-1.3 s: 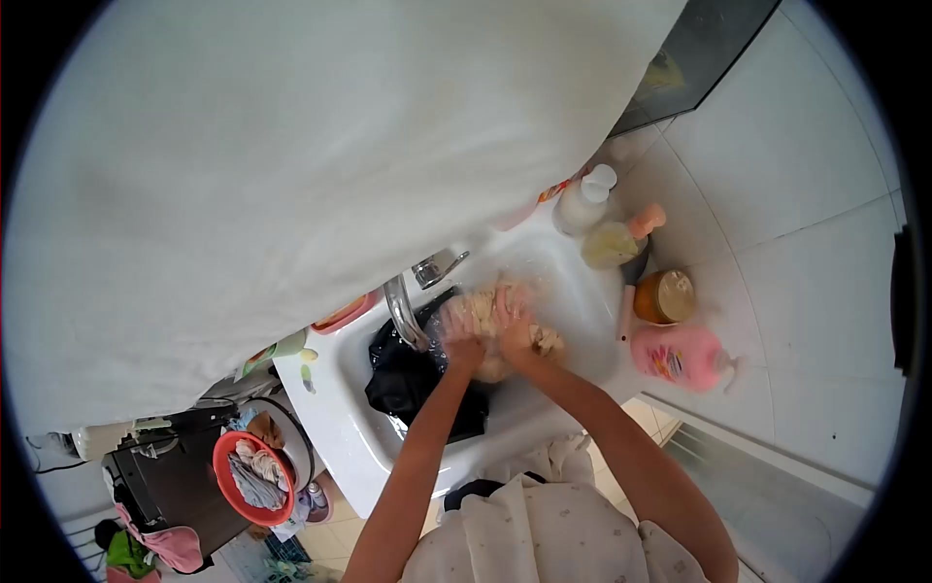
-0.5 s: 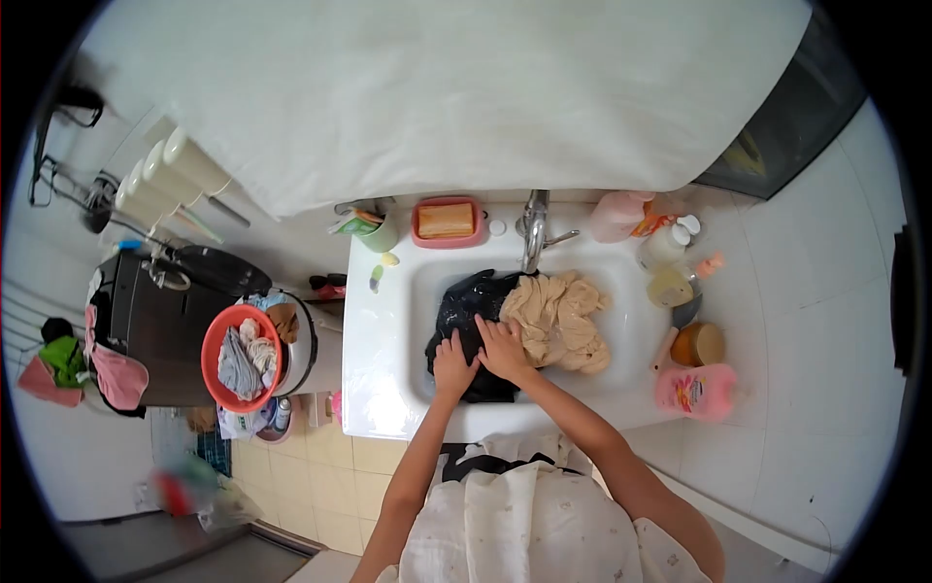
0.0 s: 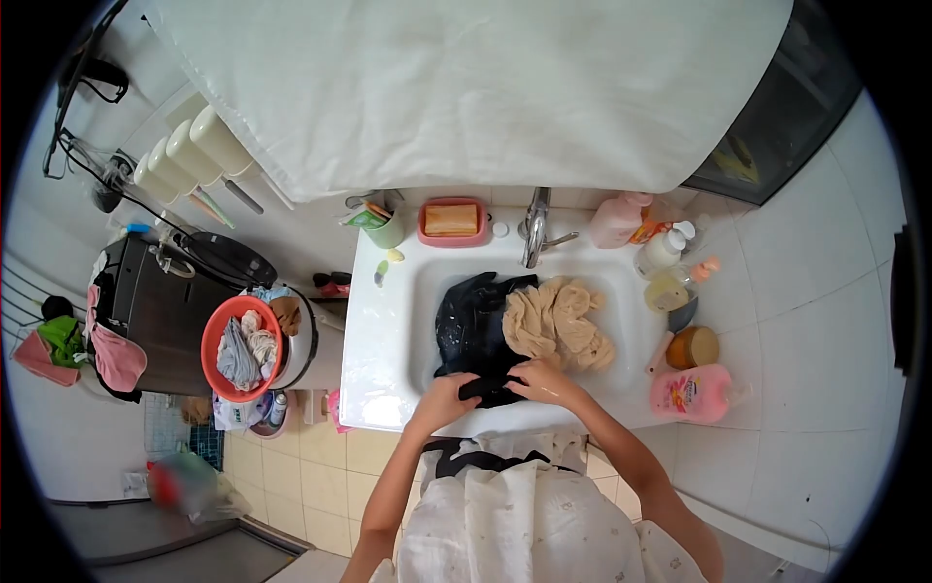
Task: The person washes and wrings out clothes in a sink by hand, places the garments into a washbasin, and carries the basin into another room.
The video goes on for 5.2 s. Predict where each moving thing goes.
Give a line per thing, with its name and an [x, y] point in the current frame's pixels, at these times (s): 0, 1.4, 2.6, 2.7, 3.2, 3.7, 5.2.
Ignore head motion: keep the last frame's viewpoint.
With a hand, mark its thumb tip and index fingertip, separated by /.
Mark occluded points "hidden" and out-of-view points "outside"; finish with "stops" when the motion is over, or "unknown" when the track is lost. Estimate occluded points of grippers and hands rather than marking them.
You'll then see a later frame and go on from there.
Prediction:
black garment: [476, 335] [483, 359] [469, 354] [464, 355] [474, 356] stops
left hand: [479, 399]/[478, 381] [471, 326]/[460, 335] [438, 344]/[433, 326] [429, 351]/[422, 329] [440, 408]/[449, 396] [464, 396]/[436, 371] [429, 379]/[425, 359]
right hand: [509, 387]/[512, 382] [486, 335]/[503, 332] [499, 336]/[504, 295] [488, 351]/[489, 309] [526, 406]/[519, 389] [506, 360]/[503, 348] [521, 357]/[524, 350]

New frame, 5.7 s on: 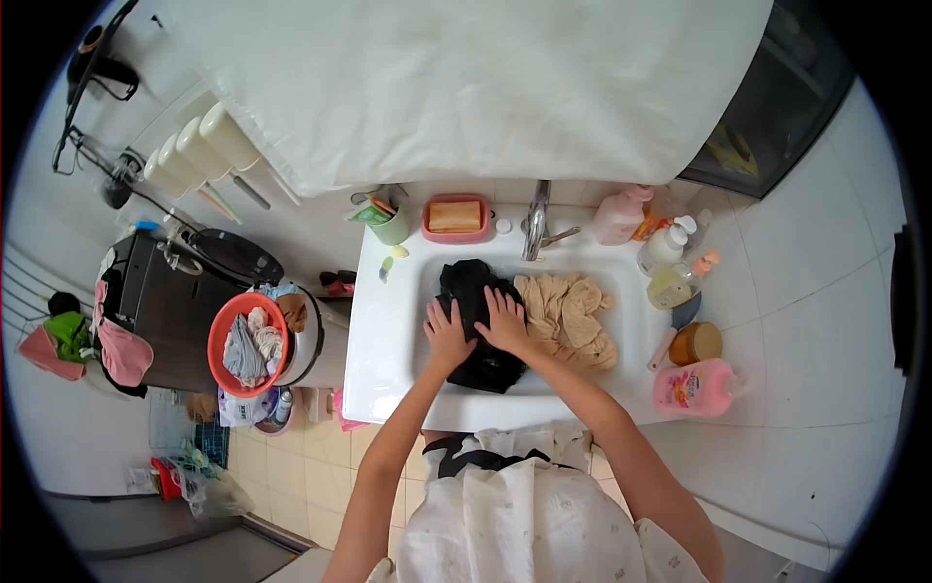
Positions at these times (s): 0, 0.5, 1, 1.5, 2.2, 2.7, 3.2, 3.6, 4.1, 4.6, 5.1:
black garment: [478, 324] [481, 338] [484, 336] [482, 319] [462, 308] [430, 301] [488, 331] [478, 348] [497, 346] [502, 336] [479, 308]
left hand: [467, 342]/[452, 299] [476, 343]/[471, 296] [473, 329]/[473, 295] [494, 363]/[487, 319] [455, 308]/[435, 277] [369, 280]/[341, 259] [420, 304]/[403, 288] [443, 342]/[431, 331] [471, 328]/[469, 318] [480, 321]/[474, 301] [445, 341]/[456, 358]
right hand: [478, 325]/[490, 287] [481, 327]/[495, 303] [486, 317]/[498, 302] [489, 322]/[496, 319] [472, 380]/[490, 317] [513, 329]/[517, 307] [557, 332]/[555, 280] [517, 323]/[497, 306] [503, 315]/[501, 307] [508, 301]/[514, 294] [515, 291]/[506, 280]

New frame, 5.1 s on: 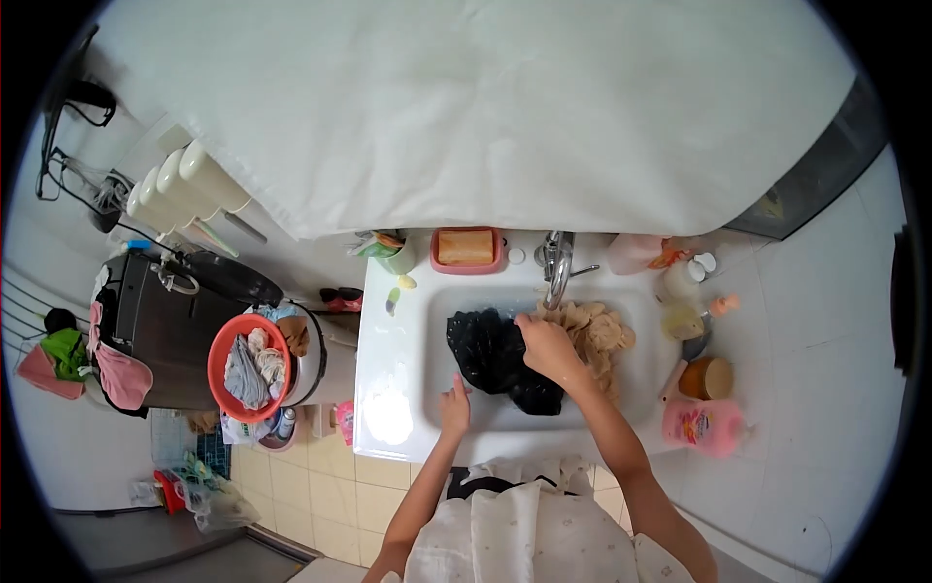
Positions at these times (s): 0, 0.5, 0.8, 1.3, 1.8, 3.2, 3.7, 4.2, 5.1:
black garment: [495, 354] [453, 393] [448, 386] [511, 381] [509, 377] [487, 365] [493, 373] [499, 388] [499, 378]
left hand: [457, 378]/[466, 392] [429, 370]/[511, 364] [497, 384]/[499, 351] [482, 364]/[504, 339] [509, 360]/[520, 357] [502, 341]/[507, 347] [491, 368]/[494, 373] [510, 383]/[509, 395] [512, 419]/[485, 399]
right hand: [533, 337]/[523, 325] [467, 372]/[455, 365] [470, 411]/[443, 391] [544, 410]/[542, 381] [519, 415]/[556, 368] [506, 401]/[532, 356] [508, 433]/[489, 425] [541, 376]/[488, 395] [486, 362]/[499, 361]

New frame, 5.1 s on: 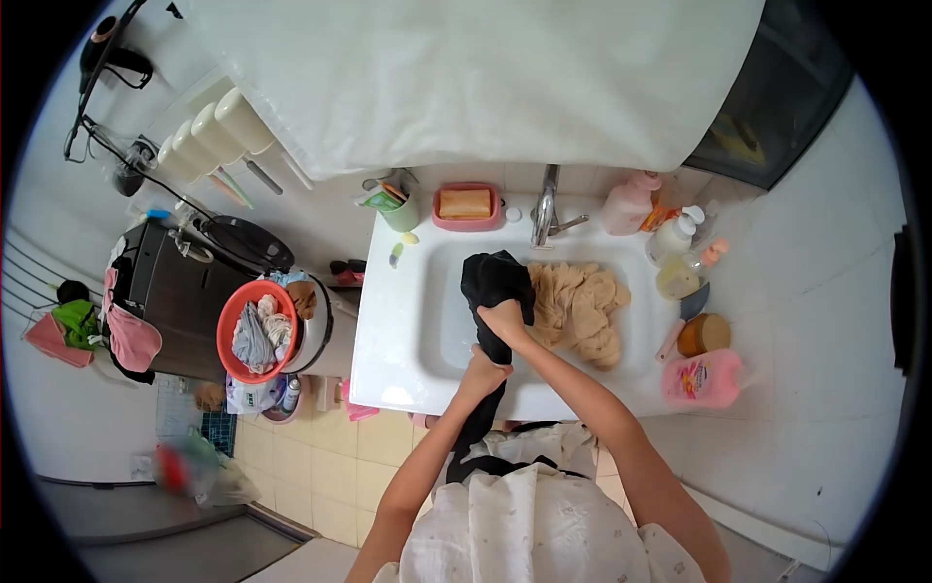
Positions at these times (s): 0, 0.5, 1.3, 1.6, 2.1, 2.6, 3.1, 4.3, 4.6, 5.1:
black garment: [494, 324] [480, 322] [450, 343] [462, 340] [482, 353] [480, 363] [482, 366] [487, 338] [481, 342] [441, 318]
left hand: [506, 365]/[480, 347] [496, 366]/[472, 353] [390, 324]/[420, 303] [432, 298]/[441, 289] [475, 277]/[469, 283] [461, 287]/[461, 309] [459, 285]/[461, 288] [511, 362]/[478, 308] [486, 338]/[472, 319] [424, 309]/[418, 296]
right hand: [481, 306]/[494, 308] [464, 320]/[474, 317] [453, 383]/[446, 345] [470, 361]/[468, 336] [479, 287]/[486, 270] [478, 285]/[475, 291] [461, 284]/[467, 285] [499, 284]/[484, 296] [486, 286]/[484, 285] [460, 357]/[456, 331]

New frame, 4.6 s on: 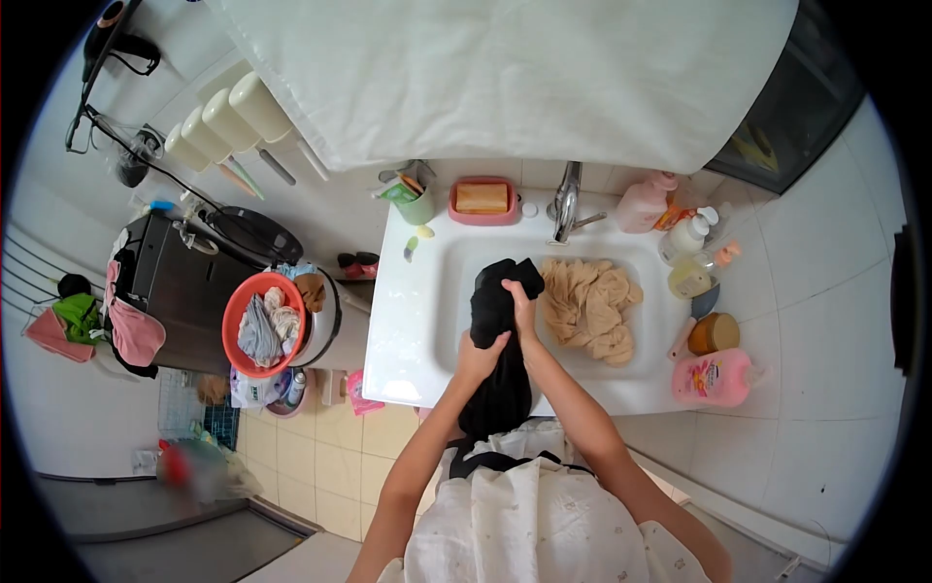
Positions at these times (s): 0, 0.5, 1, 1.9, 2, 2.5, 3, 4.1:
black garment: [499, 338] [461, 313] [446, 296] [430, 293] [430, 298] [408, 291] [415, 303] [400, 345]
left hand: [505, 334]/[491, 315] [444, 305]/[437, 291] [414, 274]/[422, 260] [367, 278]/[388, 250] [364, 282]/[387, 257] [357, 292]/[380, 274] [360, 309]/[377, 276] [342, 355]/[356, 329]
right hand: [506, 282]/[503, 280] [481, 353]/[475, 327] [445, 348]/[451, 313] [526, 283]/[504, 278] [525, 283]/[505, 279] [523, 289]/[525, 290] [488, 324]/[487, 312] [472, 366]/[467, 354]

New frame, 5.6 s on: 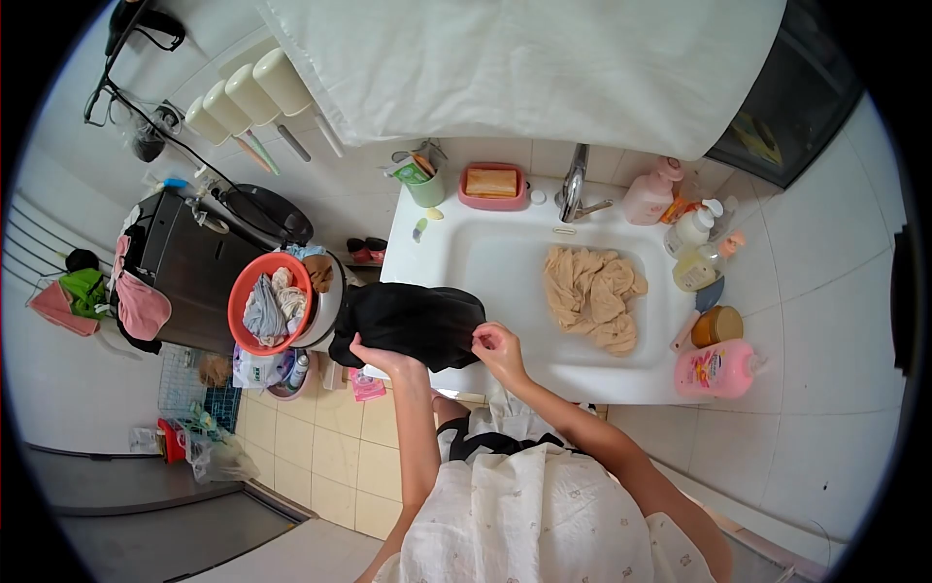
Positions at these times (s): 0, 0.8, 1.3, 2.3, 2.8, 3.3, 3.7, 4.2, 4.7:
black garment: [411, 324] [448, 310] [447, 318] [489, 332] [480, 333] [402, 348] [239, 330] [222, 299] [242, 291]
left hand: [356, 331]/[371, 304] [394, 302]/[418, 280] [428, 317]/[454, 308] [499, 341]/[490, 310] [483, 326]/[474, 301] [432, 345]/[428, 333] [282, 343]/[274, 329] [273, 314]/[266, 309] [407, 319]/[414, 315]
right hand: [473, 343]/[476, 337] [511, 276]/[478, 274] [502, 266]/[478, 266] [472, 277]/[473, 280] [492, 266]/[475, 261] [413, 290]/[419, 297] [279, 276]/[273, 296] [292, 307]/[292, 305] [528, 295]/[540, 277]

